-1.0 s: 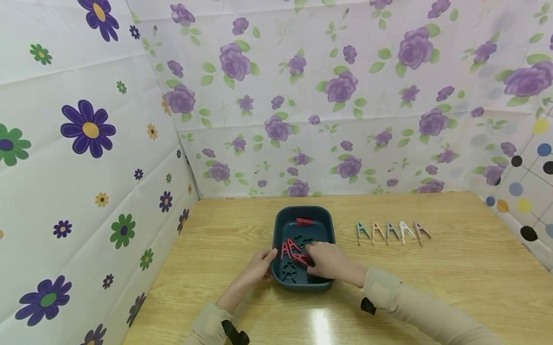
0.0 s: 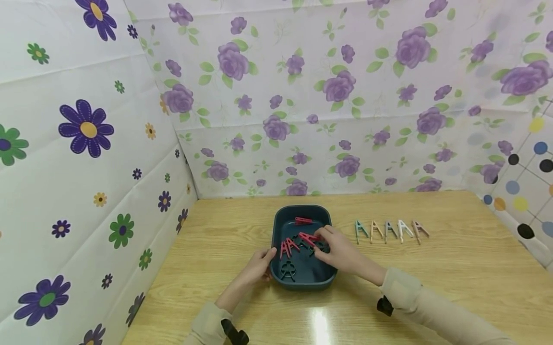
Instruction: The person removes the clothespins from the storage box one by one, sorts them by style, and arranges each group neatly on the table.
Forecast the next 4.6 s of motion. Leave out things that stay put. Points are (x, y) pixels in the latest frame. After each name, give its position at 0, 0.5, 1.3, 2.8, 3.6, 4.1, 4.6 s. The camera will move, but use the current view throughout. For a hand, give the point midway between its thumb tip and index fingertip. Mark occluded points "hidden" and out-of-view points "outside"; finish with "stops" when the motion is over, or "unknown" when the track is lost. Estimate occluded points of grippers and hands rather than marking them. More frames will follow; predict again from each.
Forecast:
red clothespin: (308, 240) (322, 232) (344, 232) (360, 253) (366, 255) stops
right hand: (309, 243) (323, 235) (341, 239) (358, 259) (363, 263) (367, 263) (363, 256)

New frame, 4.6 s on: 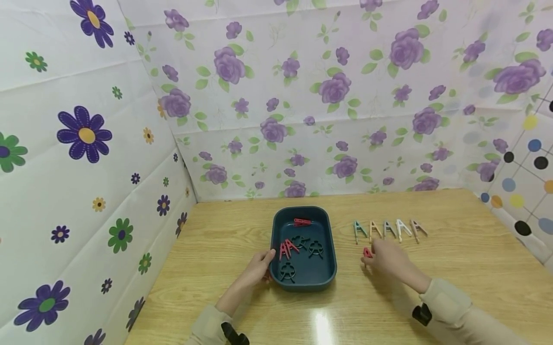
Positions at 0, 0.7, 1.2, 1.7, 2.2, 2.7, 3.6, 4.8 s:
right hand: (362, 256) (338, 242) (324, 241) (313, 241) (301, 239) (281, 255) (284, 257) (296, 252)

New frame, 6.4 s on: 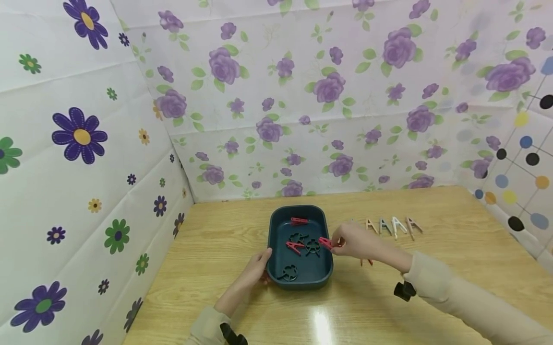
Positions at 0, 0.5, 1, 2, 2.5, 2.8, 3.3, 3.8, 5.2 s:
red clothespin: (326, 243) (357, 244) (377, 252) (385, 255) (381, 253) stops
right hand: (328, 249) (355, 250) (380, 258) (381, 262) (377, 258) (376, 254) (350, 237) (319, 233) (293, 249)

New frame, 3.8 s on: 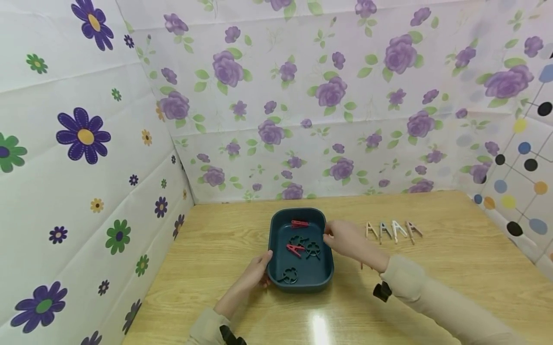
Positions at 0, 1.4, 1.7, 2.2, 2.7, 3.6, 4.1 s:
red clothespin: (295, 250) (292, 248) (291, 250) (290, 255) (288, 247) (301, 249) (303, 240)
right hand: (320, 236) (294, 251) (292, 251) (292, 253) (291, 248) (300, 247) (302, 239)

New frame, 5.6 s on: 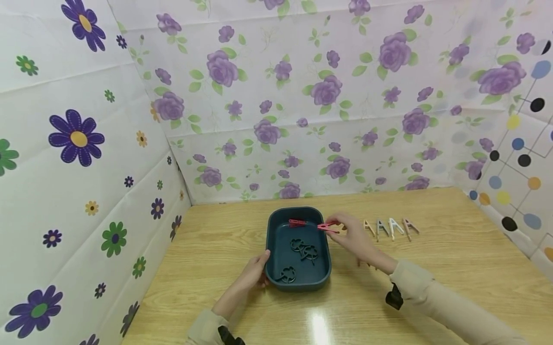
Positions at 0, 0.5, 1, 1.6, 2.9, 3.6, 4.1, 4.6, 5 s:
red clothespin: (326, 227) (334, 230) (353, 235) (379, 243) (386, 250) (390, 255) stops
right hand: (321, 226) (329, 231) (347, 233) (374, 248) (382, 254) (385, 249) (378, 242) (359, 231) (342, 225)

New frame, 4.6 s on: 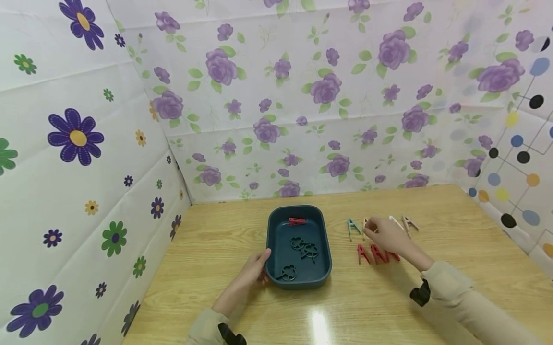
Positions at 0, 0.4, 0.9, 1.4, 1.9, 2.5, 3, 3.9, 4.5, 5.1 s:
right hand: (359, 229) (342, 223) (327, 219) (315, 221) (300, 220) (292, 218) (291, 228) (296, 225) (295, 224) (297, 221)

